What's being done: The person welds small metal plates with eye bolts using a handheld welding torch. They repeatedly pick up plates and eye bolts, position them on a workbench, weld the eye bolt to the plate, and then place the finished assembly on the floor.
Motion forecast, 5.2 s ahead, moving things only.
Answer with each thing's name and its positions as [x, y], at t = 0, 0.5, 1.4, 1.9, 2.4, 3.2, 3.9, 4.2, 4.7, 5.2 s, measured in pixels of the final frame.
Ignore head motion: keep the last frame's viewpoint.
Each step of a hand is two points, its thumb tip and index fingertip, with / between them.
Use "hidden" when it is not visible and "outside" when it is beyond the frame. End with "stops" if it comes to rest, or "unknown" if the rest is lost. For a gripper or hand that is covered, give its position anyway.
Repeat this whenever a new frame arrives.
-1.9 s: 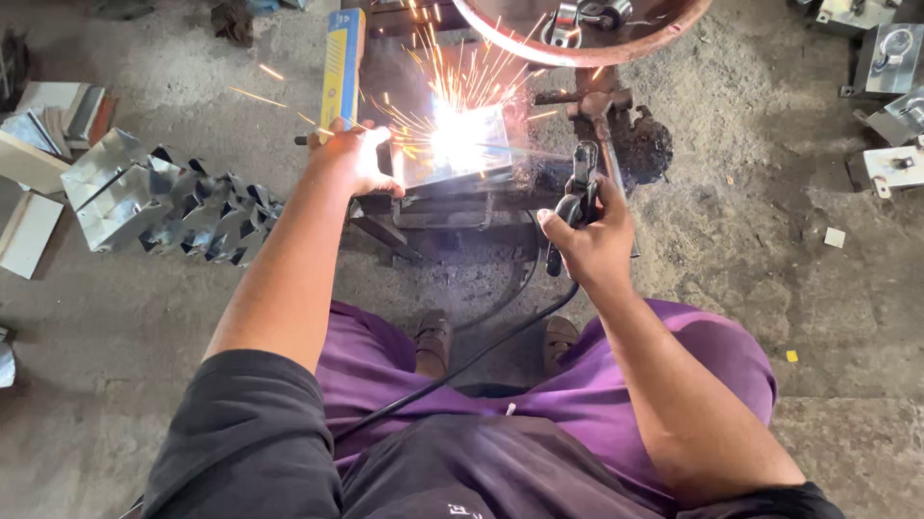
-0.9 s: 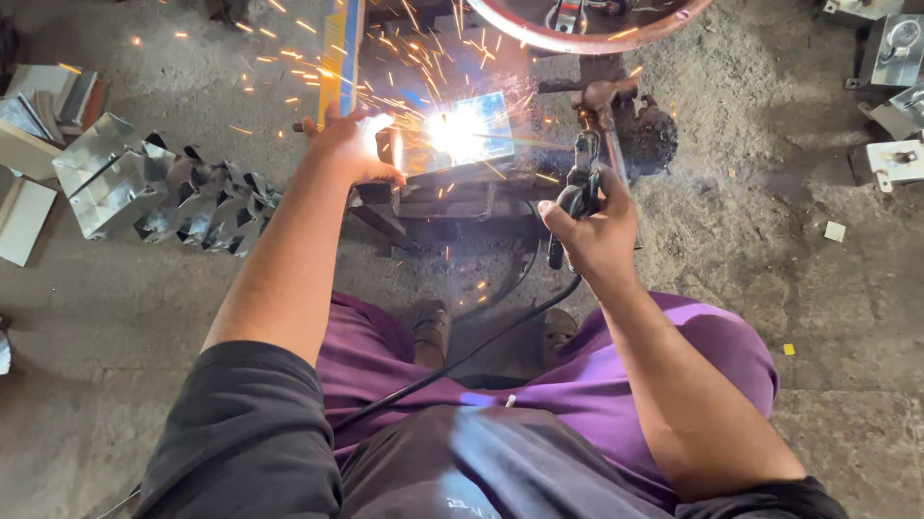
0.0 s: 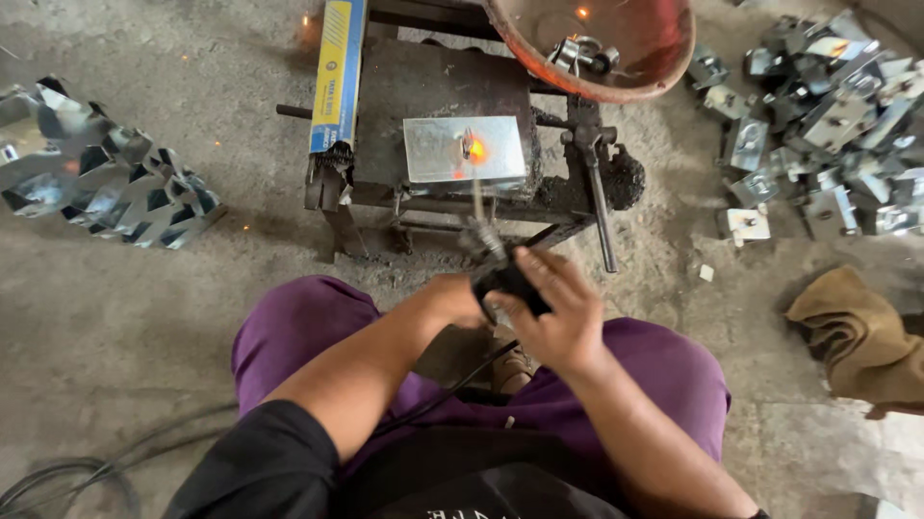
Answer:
black welding torch with electrode: [502, 275] [476, 263] [471, 260] [476, 255] [480, 253] [770, 322] [707, 445] [692, 440] [693, 427] [693, 427]
galvanized plate with welded eye bolt: [463, 150] [463, 150] [463, 150] [463, 150] [463, 150] [463, 150] [458, 149] [445, 131] [826, 313] outside
left hand: [491, 329]/[488, 300] [533, 294]/[529, 265] [536, 296]/[532, 265] [537, 298]/[534, 265] [535, 300]/[533, 266] [501, 296]/[506, 257] [420, 201]/[413, 96] [446, 183]/[429, 104] outside [539, 276]/[534, 243]
right hand: [497, 293]/[524, 247] [443, 273]/[458, 232] [433, 273]/[444, 231] [439, 270]/[452, 228] [441, 267]/[455, 226] [822, 300]/[774, 296] [703, 423]/[685, 414] [704, 450]/[698, 451] [715, 475]/[711, 495] [802, 458]/[780, 472]

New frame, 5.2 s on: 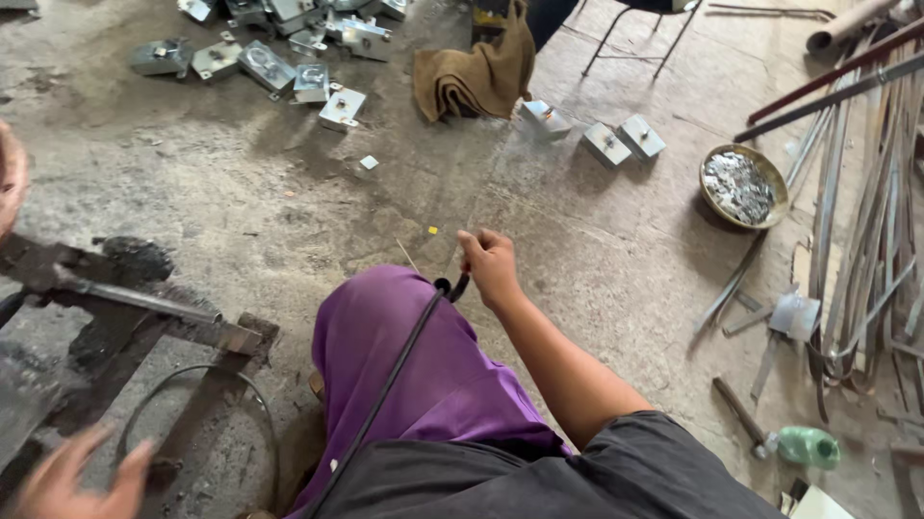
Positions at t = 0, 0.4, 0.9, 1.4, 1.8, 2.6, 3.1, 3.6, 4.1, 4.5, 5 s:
slotted galvanized metal plate: hidden hidden outside outside outside [7, 495] stops
left hand: [144, 430]/[109, 416] outside outside outside outside outside [13, 238]/outside outside outside outside outside
right hand: [461, 234]/[467, 255] [301, 278]/[323, 294] [238, 311]/[260, 308] [232, 334]/[267, 330] [176, 345]/[201, 330] [47, 414]/[83, 397] [65, 359]/[72, 351] [62, 368]/[62, 356] [31, 328]/[24, 280] [83, 424]/[42, 426] [94, 437]/[84, 443]

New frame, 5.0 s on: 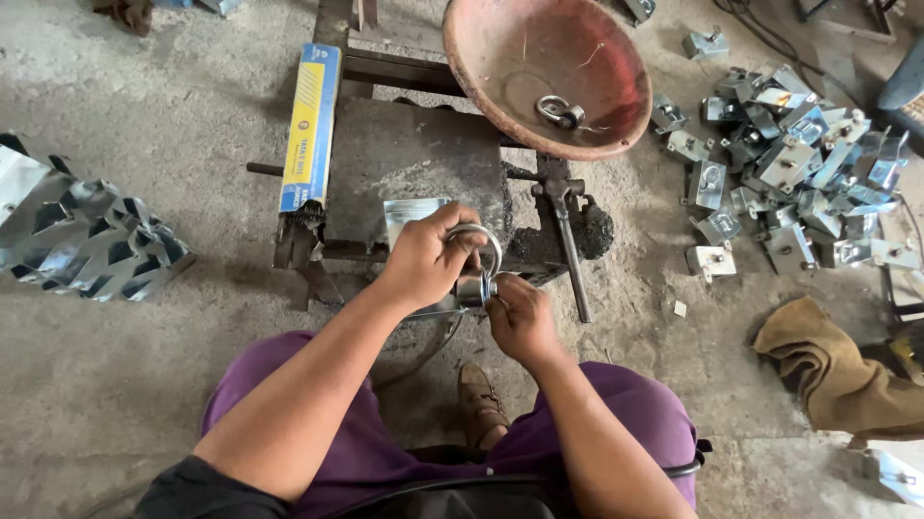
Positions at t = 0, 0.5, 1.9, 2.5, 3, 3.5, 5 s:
black welding torch with electrode: [702, 451] [702, 451] hidden hidden hidden hidden [740, 422]
slotted galvanized metal plate: [422, 251] [432, 272] [434, 275] [436, 268] [437, 267] [447, 236] [435, 185]
shiny metal eye bolt with ring: [474, 262] [428, 233] [428, 239] [433, 239] [433, 238] [445, 216] [435, 181]
metal-handled hammer: [569, 245] [569, 228] hidden [855, 391] [482, 311] [562, 238] [573, 244]
left hand: [480, 234]/[480, 228] [435, 203]/[435, 198] [437, 210]/[441, 204] [437, 212]/[443, 195] [430, 213]/[428, 201] [437, 199]/[430, 195] [413, 155]/[421, 155]
right hand: [491, 298]/[485, 293] [570, 271]/[595, 254] [800, 443]/[848, 437] [746, 377]/[756, 362] [506, 360]/[513, 360] [583, 291]/[594, 283] [746, 428]/[758, 398]

